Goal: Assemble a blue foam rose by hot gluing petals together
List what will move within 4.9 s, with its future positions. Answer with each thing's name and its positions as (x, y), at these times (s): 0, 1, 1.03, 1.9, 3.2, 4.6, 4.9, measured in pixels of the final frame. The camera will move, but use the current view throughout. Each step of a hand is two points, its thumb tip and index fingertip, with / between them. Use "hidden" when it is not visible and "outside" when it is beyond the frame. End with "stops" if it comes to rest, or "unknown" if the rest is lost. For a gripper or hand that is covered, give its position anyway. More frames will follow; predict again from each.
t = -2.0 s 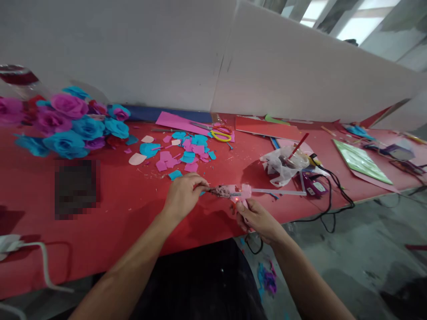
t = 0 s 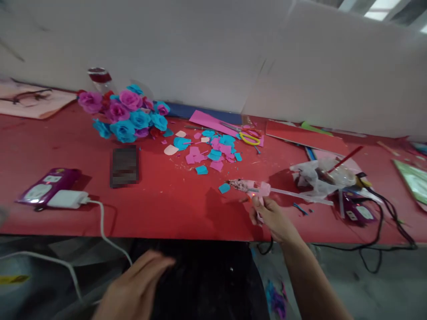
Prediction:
pink hot glue gun: (256, 190) (249, 193) (249, 193) (251, 191) (274, 168) stops
blue foam petal: (224, 188) (224, 188) (224, 188) (224, 188) (225, 186) (226, 146) (222, 150)
thin wooden stick: hidden hidden hidden hidden (207, 182) (213, 143) (215, 149)
left hand: (162, 256)/(180, 245) (210, 201)/(219, 194) (210, 201)/(219, 193) (210, 200)/(219, 193) (202, 184)/(209, 183) (213, 151)/(215, 145) (218, 154)/(218, 150)
right hand: (253, 195)/(247, 207) (243, 201)/(253, 219) (243, 201)/(253, 218) (245, 199)/(255, 217) (231, 188)/(232, 188) (231, 148)/(231, 150) (227, 149)/(230, 146)

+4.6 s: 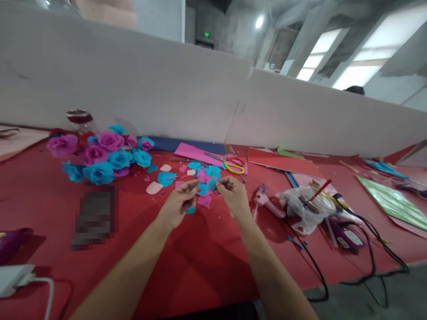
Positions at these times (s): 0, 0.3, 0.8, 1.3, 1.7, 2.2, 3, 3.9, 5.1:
blue foam petal: (213, 183) (209, 187) (208, 189) (208, 190) (208, 193) (209, 196) (206, 195) stops
thin wooden stick: (199, 182) (202, 188) (202, 191) (202, 191) (203, 193) (204, 194) hidden hidden hidden
left hand: (200, 191)/(201, 183) (205, 194)/(205, 188) (204, 195)/(204, 192) (203, 195)/(204, 192) (204, 196)/(206, 192) (205, 198)/(207, 194) (205, 194)/(205, 194) stops
right hand: (218, 186)/(218, 188) (214, 187)/(217, 183) (213, 189)/(212, 186) (213, 190)/(211, 186) (213, 190)/(212, 188) (213, 191)/(214, 190) (208, 193)/(211, 192) (208, 193)/(209, 194) (207, 195)/(208, 196)

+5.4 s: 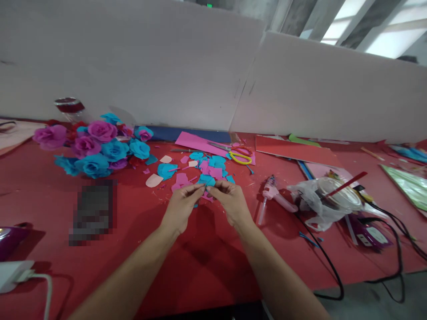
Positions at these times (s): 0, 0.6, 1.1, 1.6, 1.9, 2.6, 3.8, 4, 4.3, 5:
thin wooden stick: hidden hidden (196, 212) hidden hidden hidden (209, 198) (210, 200) (209, 199) (209, 195)
left hand: (207, 188)/(208, 186) (207, 188)/(209, 188) (207, 192)/(209, 192) (207, 192)/(208, 192) (207, 193)/(207, 192) (207, 194)/(205, 195) (210, 197)/(211, 195) (210, 194)/(210, 197) (211, 194)/(211, 197) (210, 191)/(208, 186)

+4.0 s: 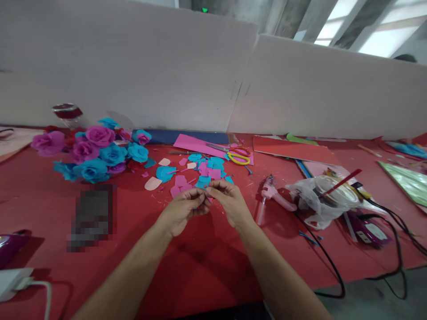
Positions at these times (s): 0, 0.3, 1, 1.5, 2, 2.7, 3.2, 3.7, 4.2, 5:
blue foam petal: (205, 191) (205, 190) (204, 188) (208, 187) (207, 188) (206, 191) (202, 185) (199, 184) (198, 181) (193, 183)
thin wooden stick: (209, 201) (207, 200) (208, 197) hidden hidden hidden (201, 194) (200, 199) (200, 193) (196, 193)
left hand: (208, 196)/(208, 198) (209, 195)/(209, 198) (208, 193)/(206, 187) (207, 191)/(208, 184) (206, 192)/(208, 187) (207, 193)/(206, 194) (200, 188)/(199, 187) (200, 187)/(198, 185) (200, 189)/(201, 188) (200, 189)/(198, 189)
right hand: (208, 189)/(209, 189) (209, 189)/(209, 189) (210, 187)/(208, 188) (213, 185)/(212, 188) (211, 186)/(212, 193) (208, 190)/(208, 191) (204, 192)/(204, 190) (198, 198)/(196, 197) stops

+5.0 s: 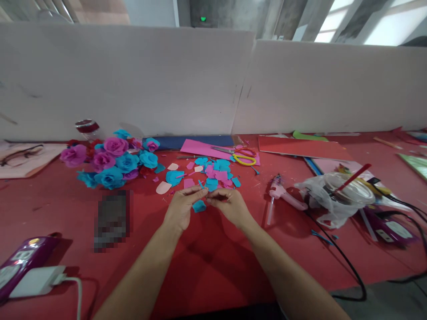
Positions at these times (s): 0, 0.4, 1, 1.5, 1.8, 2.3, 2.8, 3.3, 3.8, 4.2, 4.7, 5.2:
pink hot glue gun: (278, 190) (278, 190) (278, 190) (278, 190) (278, 190) (278, 190) (277, 189) (279, 183) (243, 201) stops
blue foam petal: (201, 185) (200, 188) (204, 185) (204, 183) (205, 183) (205, 183) (206, 187) stops
right hand: (207, 201)/(206, 201) (208, 203)/(205, 205) (207, 203)/(208, 204) (204, 201)/(202, 203) (203, 200)/(202, 204) (263, 186)/(262, 185) (289, 200)/(286, 194) (277, 192)/(279, 186) (238, 206)/(232, 201) (236, 208)/(230, 201) (235, 208)/(229, 199) (238, 206)/(234, 201)

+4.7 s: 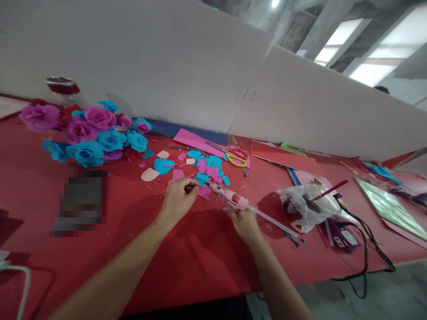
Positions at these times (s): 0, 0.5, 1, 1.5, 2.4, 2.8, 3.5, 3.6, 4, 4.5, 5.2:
pink hot glue gun: (234, 199) (234, 199) (258, 197) (266, 199) stops
blue foam petal: (202, 183) (201, 182) (193, 168) (196, 168) (200, 179) (198, 178) (204, 180) (205, 180) (203, 181) stops
thin wooden stick: (197, 185) (197, 184) (190, 175) (194, 176) (197, 181) (196, 181) (200, 183) (201, 183) (199, 188) (198, 181) (197, 181)
blue foam petal: (226, 180) (226, 180) (226, 180) (226, 180) (207, 178) stops
left hand: (198, 190)/(201, 188) (196, 187)/(200, 185) (191, 177)/(189, 176) (193, 181)/(192, 178) (200, 183)/(198, 179) (197, 180)/(195, 176) (203, 182)/(201, 180) (203, 182)/(202, 180) (201, 185)/(200, 183) (201, 181)/(200, 180) (198, 181)/(199, 178)
right hand: (225, 205)/(220, 196) (227, 203)/(224, 198) (264, 200)/(255, 185) (232, 179)/(228, 177) (207, 178)/(208, 169) (204, 178)/(205, 172) (206, 177)/(206, 177) (205, 178)/(204, 178) (208, 177)/(209, 177) (207, 176)/(208, 177) (206, 178)/(206, 179)

